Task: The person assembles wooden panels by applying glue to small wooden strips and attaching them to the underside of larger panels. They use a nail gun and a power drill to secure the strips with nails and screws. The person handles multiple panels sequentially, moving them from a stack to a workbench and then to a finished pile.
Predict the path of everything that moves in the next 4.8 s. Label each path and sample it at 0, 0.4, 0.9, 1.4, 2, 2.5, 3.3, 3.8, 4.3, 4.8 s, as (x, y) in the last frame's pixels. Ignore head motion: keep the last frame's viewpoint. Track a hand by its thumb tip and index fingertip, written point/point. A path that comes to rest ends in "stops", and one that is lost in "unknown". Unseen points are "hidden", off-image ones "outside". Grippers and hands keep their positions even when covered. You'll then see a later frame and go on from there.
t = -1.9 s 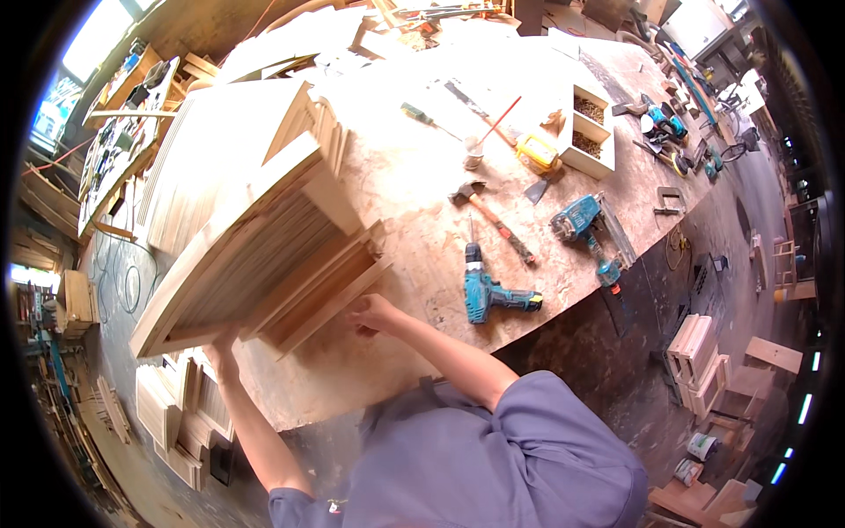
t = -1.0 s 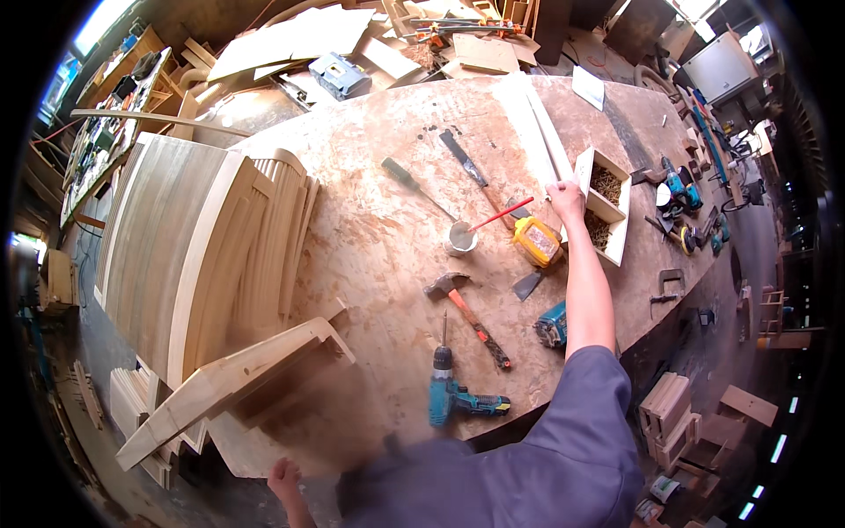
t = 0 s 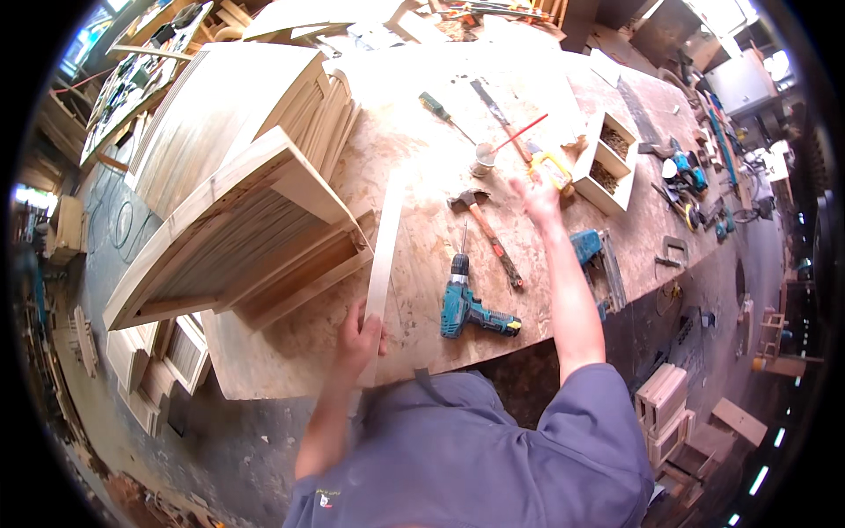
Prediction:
pale wooden strip: (382, 271) (400, 268) (413, 253) (420, 253) (421, 243) (419, 237) (406, 204) (408, 196) (424, 231) (428, 244)
red-handled glue brush: (516, 136) (517, 143) (543, 165) (479, 182) (476, 204) (477, 238) (481, 298) (500, 287) (536, 192) (511, 185)
left hand: (379, 315)/(377, 300) (388, 295)/(401, 287) (400, 266)/(412, 251) (410, 263)/(419, 249) (412, 245)/(421, 232) (412, 240)/(422, 226) (398, 202)/(414, 205) (397, 194)/(413, 195) (409, 241)/(424, 223) (415, 254)/(427, 233)
right hand: (510, 181)/(531, 170) (502, 149)/(503, 149) (544, 160)/(535, 163) (466, 175)/(465, 180) (464, 200)/(462, 202) (460, 238)/(462, 230) (466, 292)/(461, 282) (481, 287)/(479, 279) (515, 170)/(510, 168) (493, 169)/(490, 171)

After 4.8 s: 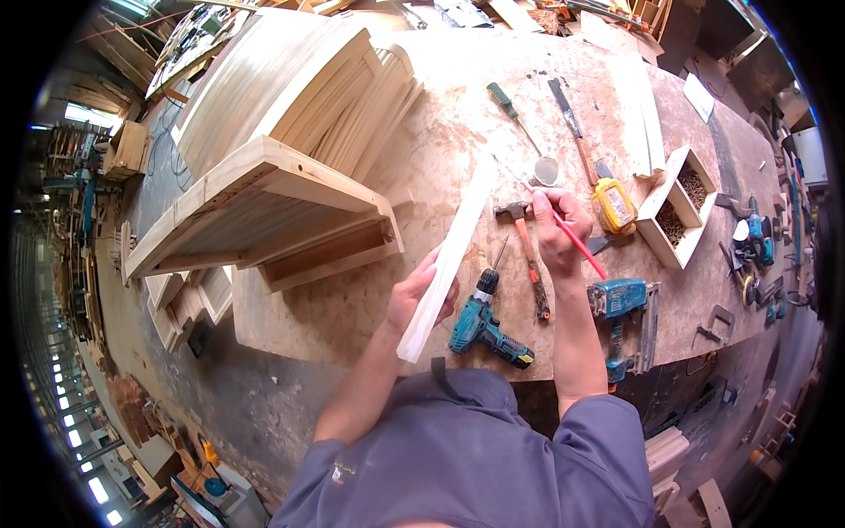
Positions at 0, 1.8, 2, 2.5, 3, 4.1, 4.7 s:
pale wooden strip: (450, 257) (332, 266) stops
red-handled glue brush: (554, 218) (591, 156) stops
left hand: (431, 267)/(453, 244) (303, 278)/(302, 264) (304, 278)/(304, 263) (308, 277)/(307, 264) (317, 278)/(316, 263) (274, 284)/(276, 284) (274, 286)/(275, 285)
right hand: (540, 192)/(538, 193) (415, 236)/(424, 234) (417, 233)/(424, 232) (419, 231)/(428, 230) (405, 247)/(412, 213) (418, 238)/(421, 245) (417, 240)/(422, 248)

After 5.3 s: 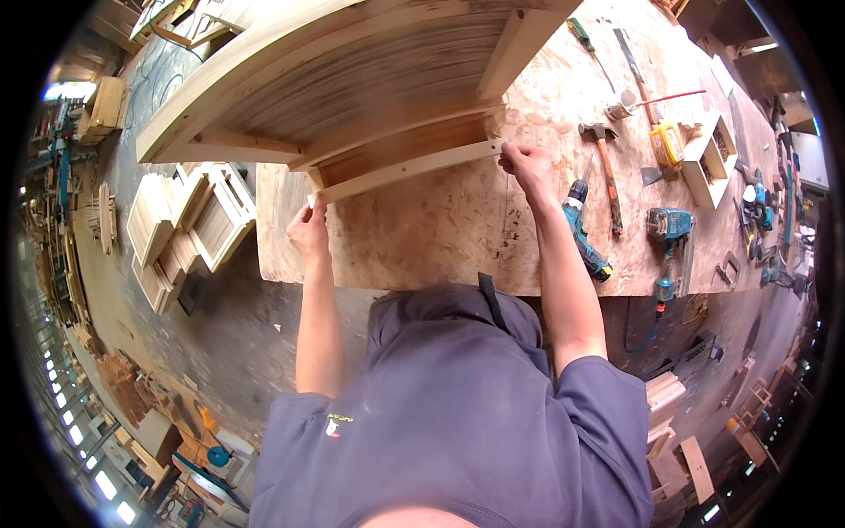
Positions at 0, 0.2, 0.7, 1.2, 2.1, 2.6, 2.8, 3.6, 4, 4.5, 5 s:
pale wooden strip: (404, 170) (405, 170) (399, 173) (397, 174) (404, 175) (414, 177) (418, 177) (421, 179) (421, 176) (402, 166) (418, 166)
teal pneumatic nail gun: (669, 238) (669, 238) (669, 238) (669, 238) (684, 245) (617, 210) (567, 181) (542, 173) (555, 182) (534, 241) (476, 255)
left hand: (321, 195)/(315, 200) (394, 183)/(366, 164) (466, 162)/(465, 150) (468, 161)/(467, 149) (471, 163)/(467, 150) (476, 162)/(472, 158) (479, 162)/(474, 159) (481, 162)/(476, 160) (481, 164)/(478, 150) (315, 202)/(312, 189) (333, 197)/(328, 184)
right hand: (506, 144)/(504, 155) (506, 145)/(502, 157) (500, 147)/(497, 157) (499, 148)/(497, 157) (671, 259)/(684, 250) (591, 247)/(601, 241) (554, 223)/(561, 217) (536, 215)/(541, 213) (546, 225)/(551, 226) (525, 273)/(531, 276) (479, 285)/(484, 291)

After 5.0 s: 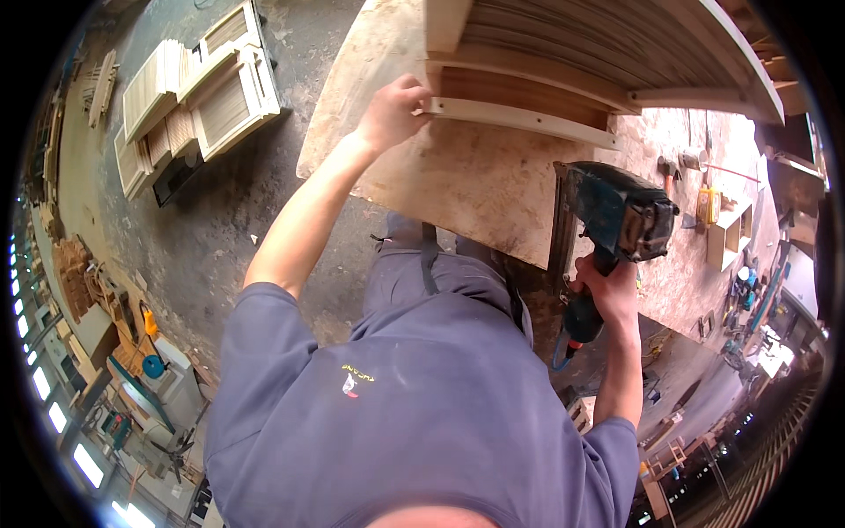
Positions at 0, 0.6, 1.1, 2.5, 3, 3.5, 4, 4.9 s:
pale wooden strip: (528, 120) (485, 116) (480, 119) (504, 118) (489, 118) (519, 119) (523, 114) (548, 114)
teal pneumatic nail gun: (607, 231) (524, 141) (517, 141) (673, 288) (683, 275) stops
claw hammer with orange handle: (668, 181) (668, 181) (668, 181) (668, 181) (668, 181) (668, 181) (665, 200) (385, 87)
left hand: (429, 112)/(432, 96) (435, 119)/(436, 108) (436, 116)/(434, 111) (397, 109)/(397, 112) (385, 101)/(376, 106) (400, 99)/(393, 104) (424, 94)/(415, 100) (472, 92)/(440, 108)
right hand: (582, 259)/(586, 265) (505, 190)/(510, 203) (499, 186)/(506, 203) (666, 304)/(672, 303) (669, 248)/(676, 246) (597, 143)/(595, 139) (660, 215)/(664, 222) (404, 67)/(380, 80)

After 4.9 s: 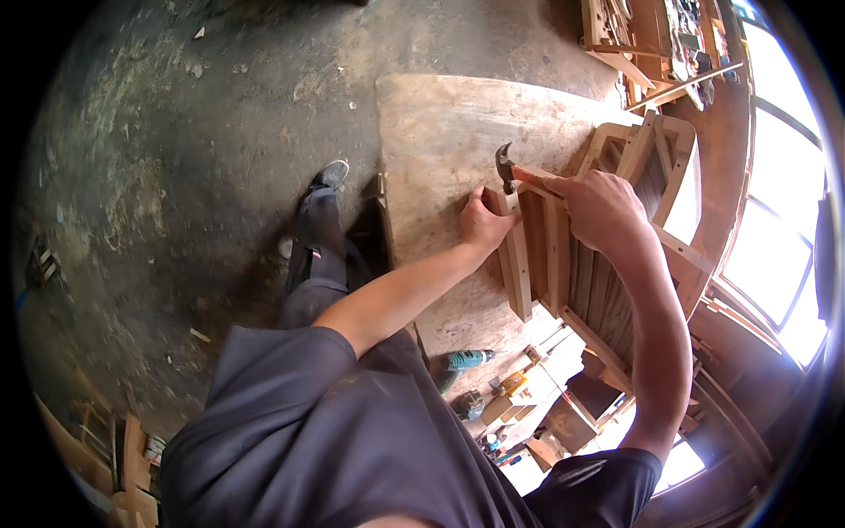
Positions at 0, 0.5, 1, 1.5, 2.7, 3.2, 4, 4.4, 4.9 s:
pale wooden strip: (515, 261) (518, 261) (514, 257) (514, 259) (500, 223) (515, 252) (510, 256) stops
claw hammer with orange handle: (544, 182) (558, 302) (560, 214) (561, 203) (500, 355) stops
small handful of screws: hidden hidden hidden hidden hidden hidden (501, 408) (522, 402) (499, 342)
left hand: (519, 214)/(483, 186) (509, 212)/(496, 184) (517, 214)/(486, 183) (513, 216)/(486, 178) (502, 278)/(504, 281) (512, 300)/(516, 304) (494, 348)/(497, 350) (516, 359)/(507, 363) (511, 328)/(510, 343)
right hand: (577, 206)/(550, 177) (539, 351)/(556, 324) (576, 255)/(569, 222) (569, 262)/(574, 227) (496, 404)/(497, 404) (493, 391)/(495, 391) (509, 411)/(506, 408) (525, 403)/(524, 399) (481, 383)/(495, 379)

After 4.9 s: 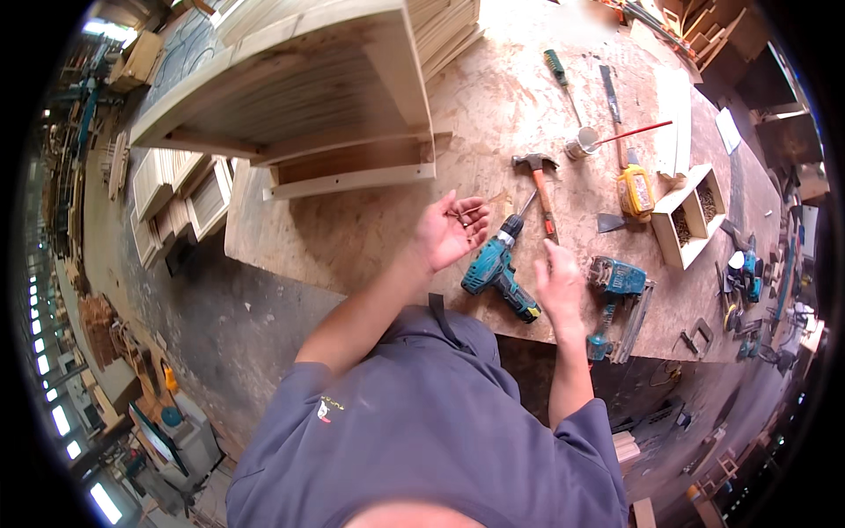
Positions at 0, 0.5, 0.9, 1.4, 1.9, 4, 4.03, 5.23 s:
teal cordless drill: (495, 268) (500, 262) (461, 328) (428, 311) (485, 214) (409, 143) (405, 139) (381, 284)
small handful of screws: (462, 218) (396, 261) (389, 235) (387, 226) (450, 194) hidden hidden (343, 225)
left hand: (451, 195)/(475, 202) (392, 244)/(402, 247) (380, 220)/(389, 223) (379, 209)/(389, 213) (442, 181)/(452, 180) (392, 172)/(391, 172) (391, 170)/(387, 172) (334, 209)/(340, 210)
right hand: (542, 262)/(550, 239) (501, 281)/(519, 245) (452, 355)/(470, 296) (433, 334)/(439, 278) (496, 253)/(497, 194) (457, 167)/(420, 121) (449, 164)/(414, 124) (391, 317)/(393, 252)

